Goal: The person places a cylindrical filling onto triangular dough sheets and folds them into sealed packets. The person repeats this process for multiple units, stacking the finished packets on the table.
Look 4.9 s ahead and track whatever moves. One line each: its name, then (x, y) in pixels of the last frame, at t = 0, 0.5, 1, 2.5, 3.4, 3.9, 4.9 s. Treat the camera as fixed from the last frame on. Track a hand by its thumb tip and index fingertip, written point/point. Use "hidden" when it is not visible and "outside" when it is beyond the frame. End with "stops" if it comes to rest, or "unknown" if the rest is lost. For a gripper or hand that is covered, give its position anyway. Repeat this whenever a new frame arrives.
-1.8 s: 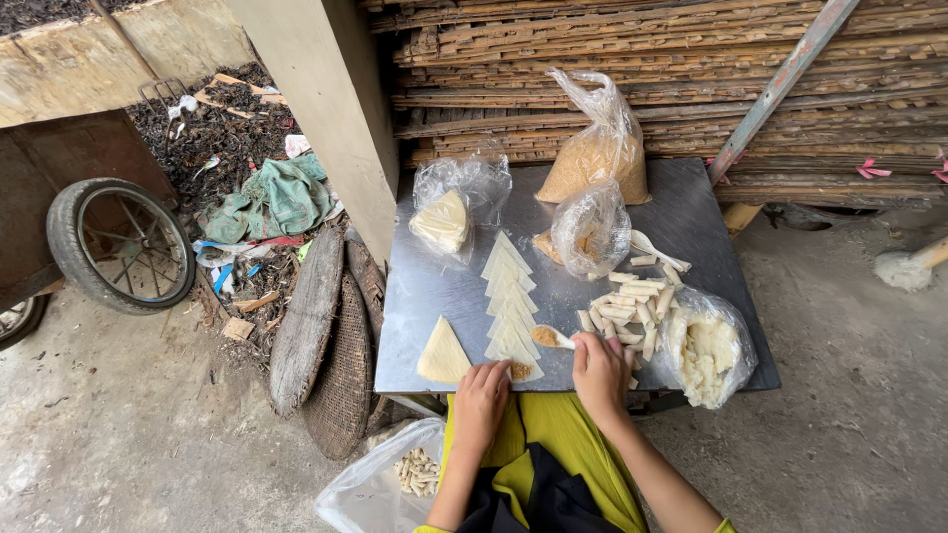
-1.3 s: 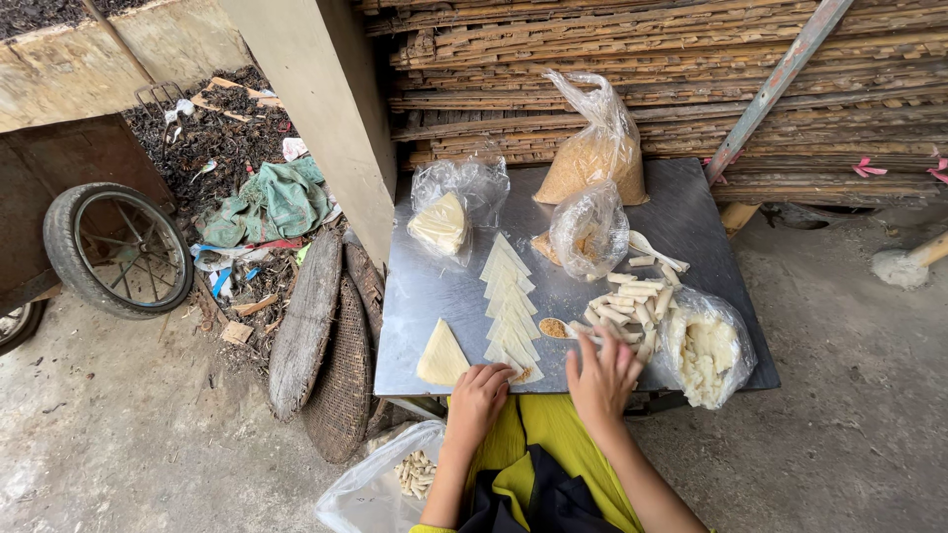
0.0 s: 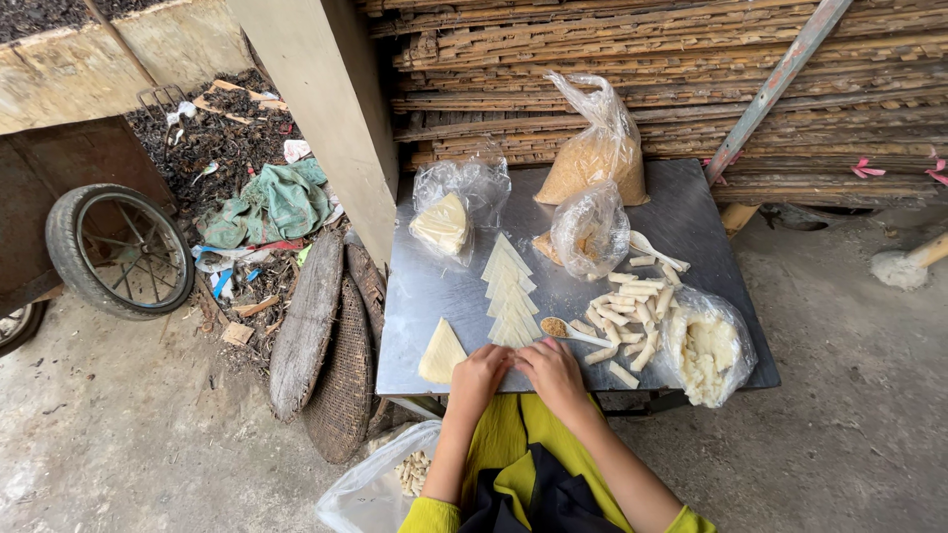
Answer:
triangular dough sheet: (512, 357) (513, 352) (515, 350) (507, 333) (512, 314) (577, 303) (577, 303)
left hand: (509, 361)/(508, 353) (511, 357)/(508, 347) (509, 359)/(509, 352) (506, 339)/(506, 328) (501, 364)/(501, 355) (504, 365)/(502, 360) (504, 363)/(505, 348)
right hand: (520, 364)/(522, 355) (521, 354)/(520, 349) (524, 352)/(519, 345) (524, 341)/(516, 319) (519, 317)/(519, 309) (580, 327)/(585, 318) (570, 335)/(570, 325)

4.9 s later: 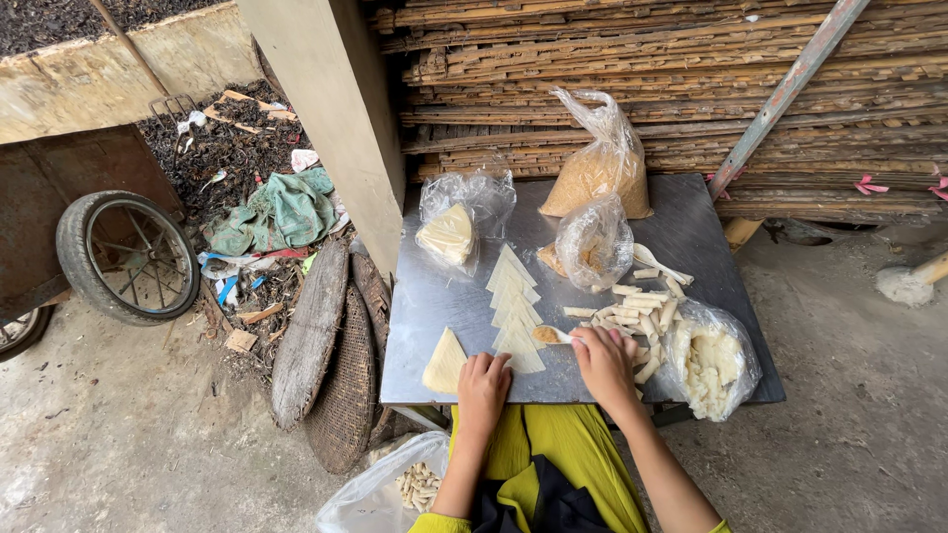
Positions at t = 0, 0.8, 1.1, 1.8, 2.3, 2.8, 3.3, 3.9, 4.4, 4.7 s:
white plastic spoon: (558, 336) (533, 348) (552, 337) (567, 329) stops
left hand: (506, 370)/(507, 355) (508, 370)/(508, 360) (511, 372)/(510, 364) (509, 374)/(515, 359) (510, 373)/(512, 364) (506, 359)/(508, 355) (508, 339)/(509, 332) (510, 342)/(510, 340) (506, 344)/(509, 335) (508, 344)/(512, 332)
right hand: (572, 342)/(572, 333) (549, 353)/(546, 343) (568, 346)/(569, 338) (547, 367)/(556, 353) (535, 369)/(544, 360) (517, 364)/(519, 349) (518, 338)/(523, 337) stops

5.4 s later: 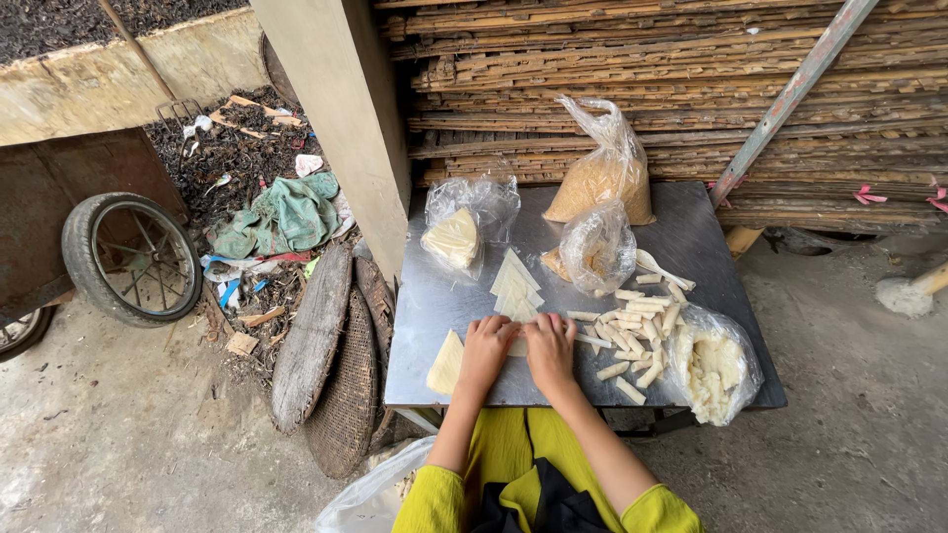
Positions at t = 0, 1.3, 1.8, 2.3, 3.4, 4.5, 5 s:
white plastic spoon: (581, 338) (581, 338) (570, 332) (542, 360) (572, 350) stops
triangular dough sheet: (518, 329) (587, 302) hidden hidden hidden hidden hidden
triangular dough sheet: (517, 348) (531, 338) (531, 339) (531, 361) (527, 366) (525, 360) (523, 353)
left hand: (515, 335)/(519, 324) (518, 357)/(518, 347) (518, 351)/(515, 349) (516, 379)/(514, 373) (507, 391)/(501, 377) (524, 390)/(524, 376) (518, 361)/(517, 358)
right hand: (527, 333)/(525, 328) (584, 302)/(586, 291) (577, 335)/(582, 333) (555, 360)/(554, 353) (582, 355)/(589, 343) (536, 383)/(538, 366) (529, 361)/(531, 360)

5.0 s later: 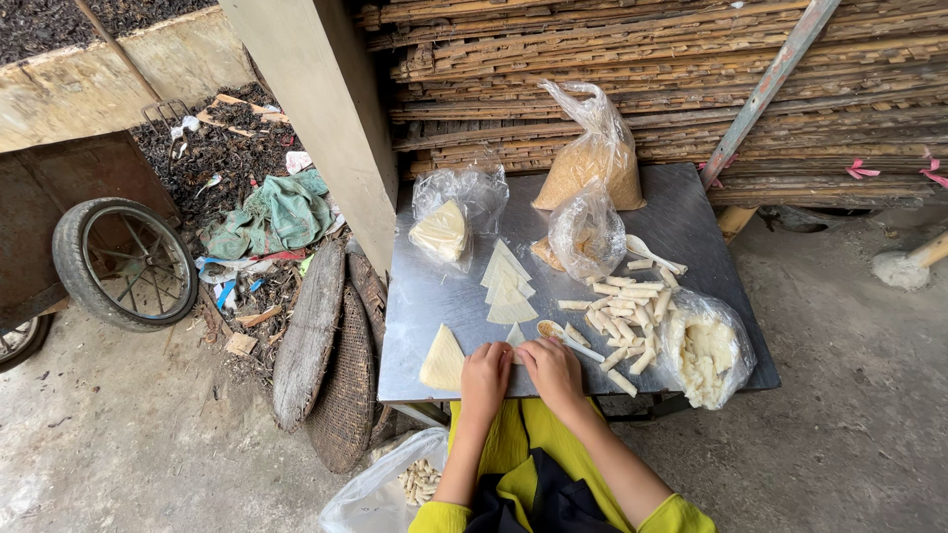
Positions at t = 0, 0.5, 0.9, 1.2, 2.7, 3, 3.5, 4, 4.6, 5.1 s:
white plastic spoon: (566, 339) (566, 339) (566, 339) (566, 339) (566, 339) (566, 339) (566, 339) (566, 329) (620, 271) (578, 249)
triangular dough sheet: (515, 345) (515, 346) (516, 342) (516, 340) (514, 335) (511, 328) (601, 293) hidden hidden hidden
left hand: (510, 353)/(509, 350) (510, 364)/(512, 356) (514, 358)/(513, 352) (512, 352)/(515, 345) (509, 344)/(508, 330) (504, 344)/(507, 322) (499, 331)/(494, 312) (495, 325)/(500, 315) (497, 321)/(496, 317) (498, 313)/(498, 310)
right hand: (521, 353)/(524, 351) (521, 359)/(523, 352) (524, 351)/(524, 346) (524, 356)/(523, 349) (523, 346)/(521, 333) (523, 350)/(520, 321) (593, 305)/(602, 290) (573, 352)/(580, 343) (644, 286)/(640, 282) (581, 249)/(574, 250)

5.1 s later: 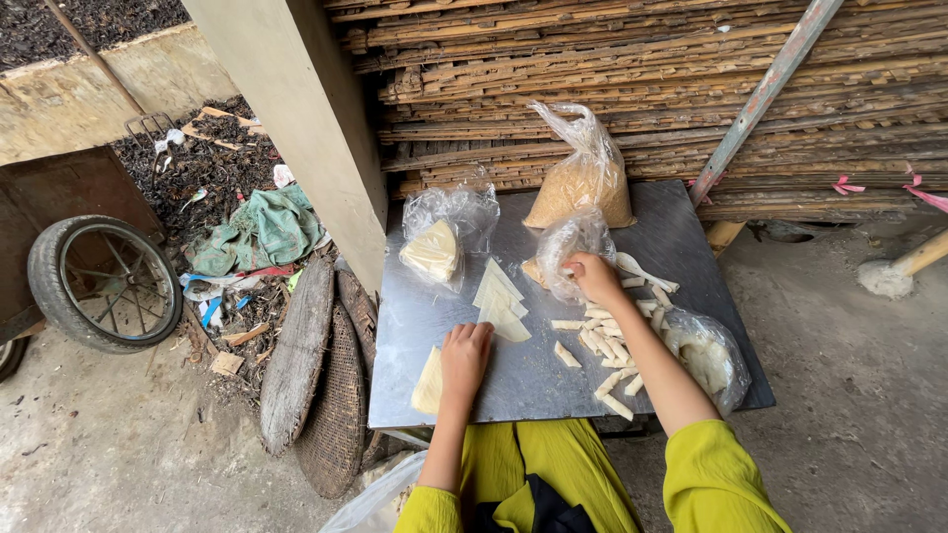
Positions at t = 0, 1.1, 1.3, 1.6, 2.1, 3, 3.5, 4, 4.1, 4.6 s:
white plastic spoon: (570, 269) (569, 367) (537, 382) (520, 385) (517, 387) (542, 360) stops
triangular dough sheet: (505, 324) (506, 376) (506, 383) (501, 387) (501, 387) (502, 386) (494, 380) (489, 373) stops
left hand: (488, 333)/(489, 330) (499, 397)/(495, 392) (497, 410)/(493, 406) (488, 412)/(485, 406) (488, 412)/(488, 404) (496, 415)/(498, 394) (493, 402)/(493, 397) (484, 378)/(483, 375) stops
right hand: (573, 265)/(565, 265) (587, 370)/(577, 364) (557, 376)/(550, 371) (541, 386)/(535, 379) (541, 388)/(533, 378) (527, 397)/(538, 377) (503, 401)/(503, 388) (497, 372)/(499, 370) stops

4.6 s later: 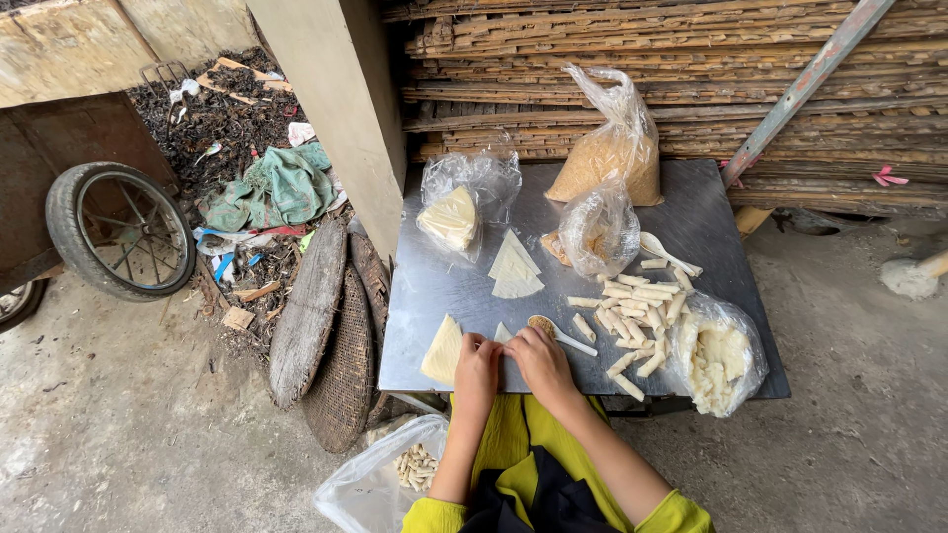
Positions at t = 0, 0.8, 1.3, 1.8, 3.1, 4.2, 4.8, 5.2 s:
white plastic spoon: (558, 335) (558, 335) (558, 335) (558, 335) (558, 335) (554, 343) (526, 349) (560, 330)
triangular dough sheet: (502, 341) (504, 339) (503, 341) (504, 345) (631, 275) hidden hidden hidden
triangular dough sheet: (517, 284) (517, 284) (517, 284) (517, 284) (517, 284) (514, 344) stops
left hand: (497, 349)/(498, 346) (499, 353)/(500, 341) (501, 351)/(500, 346) (501, 353)/(501, 346) (502, 335)/(502, 314) (498, 376)/(508, 363) (493, 372)/(494, 364) (503, 370)/(508, 347)
right hand: (509, 351)/(511, 345) (515, 349)/(509, 337) (511, 352)/(511, 341) (511, 354)/(510, 343) (626, 281)/(630, 275) (567, 351)/(568, 341) (542, 354)/(538, 344) (575, 339)/(579, 330)

